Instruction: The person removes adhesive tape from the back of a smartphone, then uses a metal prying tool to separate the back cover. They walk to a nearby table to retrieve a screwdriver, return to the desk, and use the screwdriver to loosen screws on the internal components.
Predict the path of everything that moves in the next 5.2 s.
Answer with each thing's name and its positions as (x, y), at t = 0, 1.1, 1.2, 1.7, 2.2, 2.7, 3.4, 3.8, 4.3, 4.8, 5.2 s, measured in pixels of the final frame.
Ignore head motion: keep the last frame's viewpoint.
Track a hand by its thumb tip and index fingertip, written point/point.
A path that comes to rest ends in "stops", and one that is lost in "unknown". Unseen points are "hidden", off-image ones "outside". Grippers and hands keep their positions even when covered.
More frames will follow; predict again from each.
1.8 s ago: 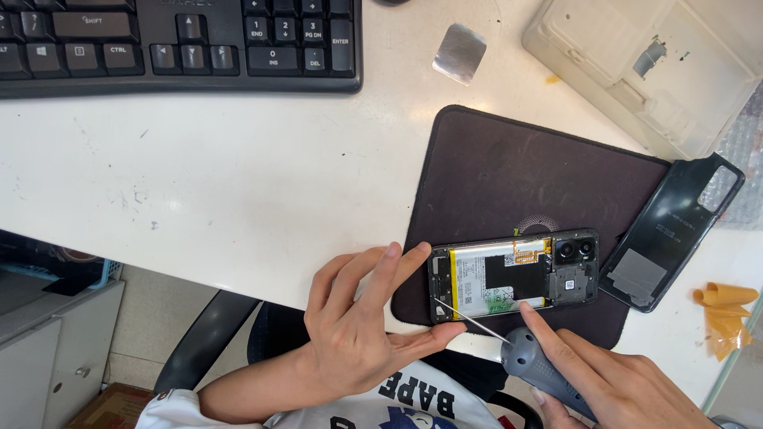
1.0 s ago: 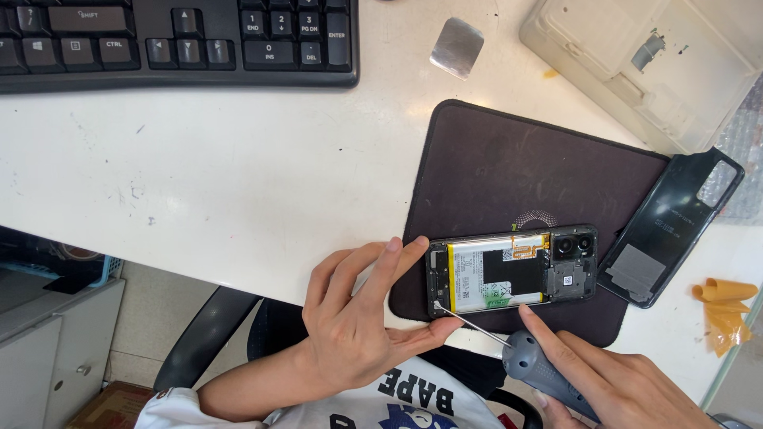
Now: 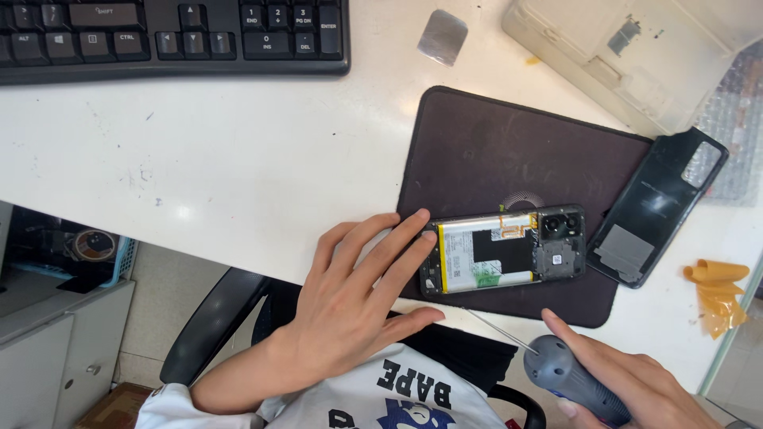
opened smartphone with exposed battery: (503, 251) outside stops
gray electric screwdriver: (565, 374) (562, 418) (558, 420) (537, 414) (530, 397) (555, 402) (542, 416) (530, 405) (533, 426) (536, 400) (534, 398)
left hand: (438, 319)/(422, 237) (553, 389)/(576, 396) (552, 383)/(571, 391) (533, 353)/(549, 362) (513, 335)/(532, 340) (496, 335)/(518, 322) (547, 365)/(560, 372) (521, 326)/(537, 327) (378, 233)/(397, 237) (542, 369)/(560, 359) (531, 354)/(546, 361)
right hand: (561, 395)/(557, 320) outside/(551, 349) outside/(544, 348) outside/(540, 343) (529, 425)/(535, 340) outside/(547, 339) outside/(512, 351) outside/(510, 345) (553, 391)/(501, 415) (531, 423)/(553, 348) (502, 396)/(581, 374)

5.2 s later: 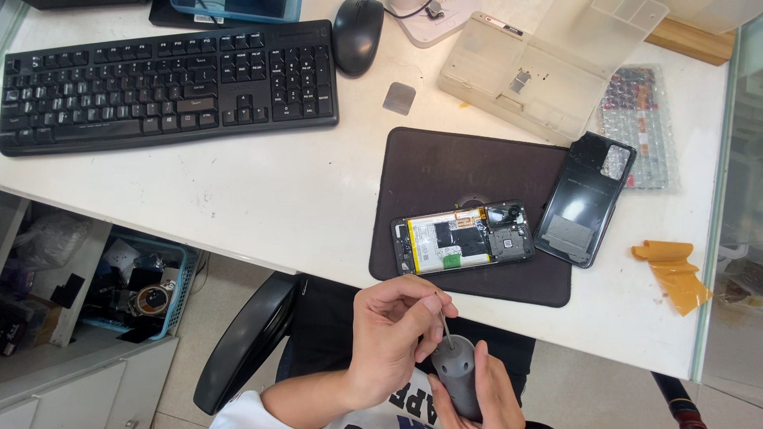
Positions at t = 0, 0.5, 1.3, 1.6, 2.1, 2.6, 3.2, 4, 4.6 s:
gray electric screwdriver: (457, 368) (452, 384) (466, 365) (469, 366) (464, 355) (473, 369) (453, 376) (524, 358) (496, 349)
left hand: (434, 297)/(444, 302) (326, 224)/(339, 227) (434, 301)/(442, 302) (435, 301)/(441, 301) (425, 275)/(431, 276) (435, 307)/(453, 301) (428, 289)/(438, 294) (327, 67)/(330, 27) (304, 20)/(309, 2)
right hand: (435, 377)/(485, 336) (438, 386)/(487, 353) (450, 373)/(500, 345) (451, 368)/(493, 339) (452, 367)/(489, 337) (449, 384)/(488, 335) (441, 401)/(438, 356) (522, 357)/(502, 314) (485, 372)/(485, 316)

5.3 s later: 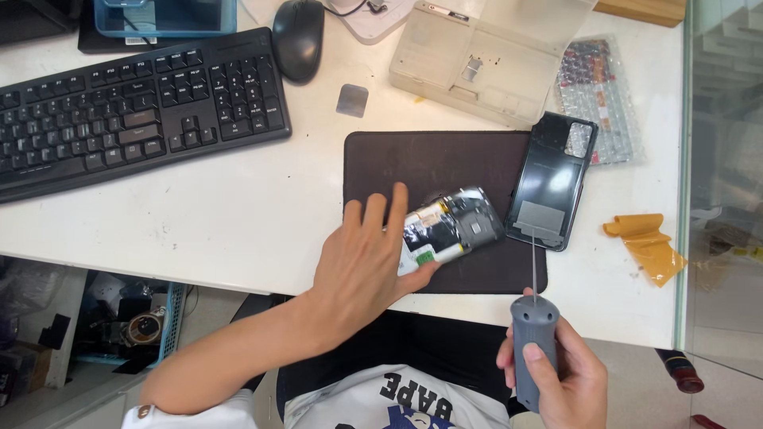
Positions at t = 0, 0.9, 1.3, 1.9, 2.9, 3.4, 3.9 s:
opened smartphone with exposed battery: (439, 231) (416, 214) (434, 219) (422, 215) (408, 214) stops
gray electric screwdriver: (535, 338) (547, 322) (526, 309) (555, 296) (549, 279) (548, 284) (544, 286)
left hand: (429, 267)/(395, 187) (411, 273)/(396, 199) (415, 285)/(398, 221) (419, 303)/(412, 241) (417, 298)/(412, 249) (421, 299)/(414, 248) (423, 300)/(414, 248)
right hand: (529, 339)/(531, 300) (537, 341)/(546, 286) (542, 299)/(505, 273) (550, 319)/(561, 257) (543, 298)/(549, 235) (544, 304)/(546, 243) (542, 304)/(541, 246)

